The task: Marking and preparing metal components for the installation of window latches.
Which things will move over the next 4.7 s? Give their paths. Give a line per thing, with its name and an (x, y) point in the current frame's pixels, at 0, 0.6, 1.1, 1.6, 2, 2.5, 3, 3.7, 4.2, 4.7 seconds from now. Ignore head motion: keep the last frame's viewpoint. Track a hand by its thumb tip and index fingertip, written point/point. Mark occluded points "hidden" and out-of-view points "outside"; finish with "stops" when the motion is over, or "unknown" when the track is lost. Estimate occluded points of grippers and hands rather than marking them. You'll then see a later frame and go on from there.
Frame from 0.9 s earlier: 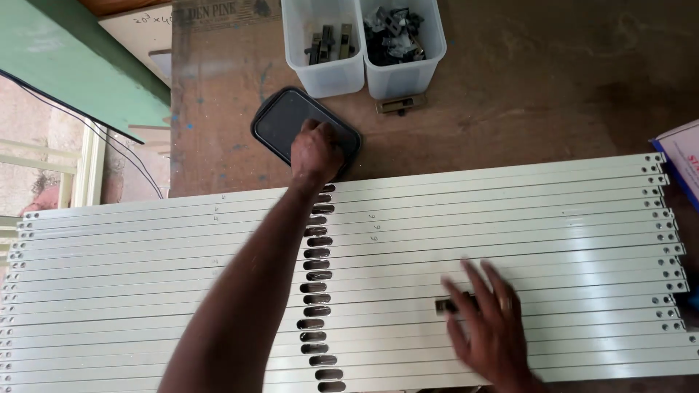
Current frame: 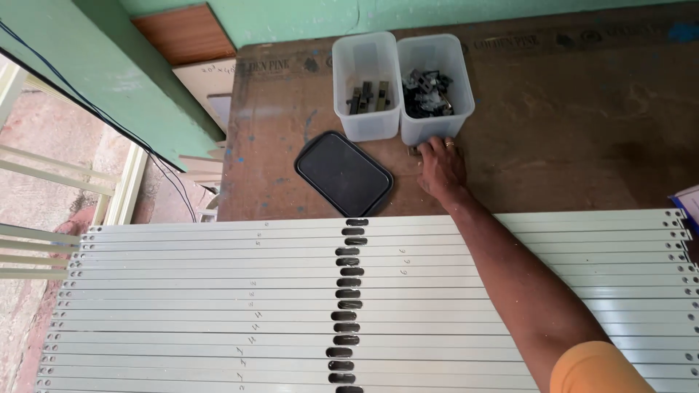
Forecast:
black plastic lid: (343, 174) (343, 174) (343, 174) (297, 148) (292, 154) (278, 141) stops
clear plastic tub of brass latches: (367, 87) (367, 87) (369, 68) (393, 122) (368, 133) (343, 116) stops
clear plastic tub of black parts: (434, 90) (434, 90) (434, 64) (466, 119) (438, 127) (408, 116) stops
row of white slotted metal bars: (371, 306) (371, 306) (371, 306) (371, 306) (371, 306) (371, 306) (371, 306) (405, 294) (443, 280) (444, 264)
right hand: (420, 169)/(419, 150) (396, 324)/(392, 302) (395, 119)/(393, 88) (405, 163)/(416, 156) (382, 180)/(390, 171) outside outside outside outside/(685, 276) (698, 193)/(692, 170)

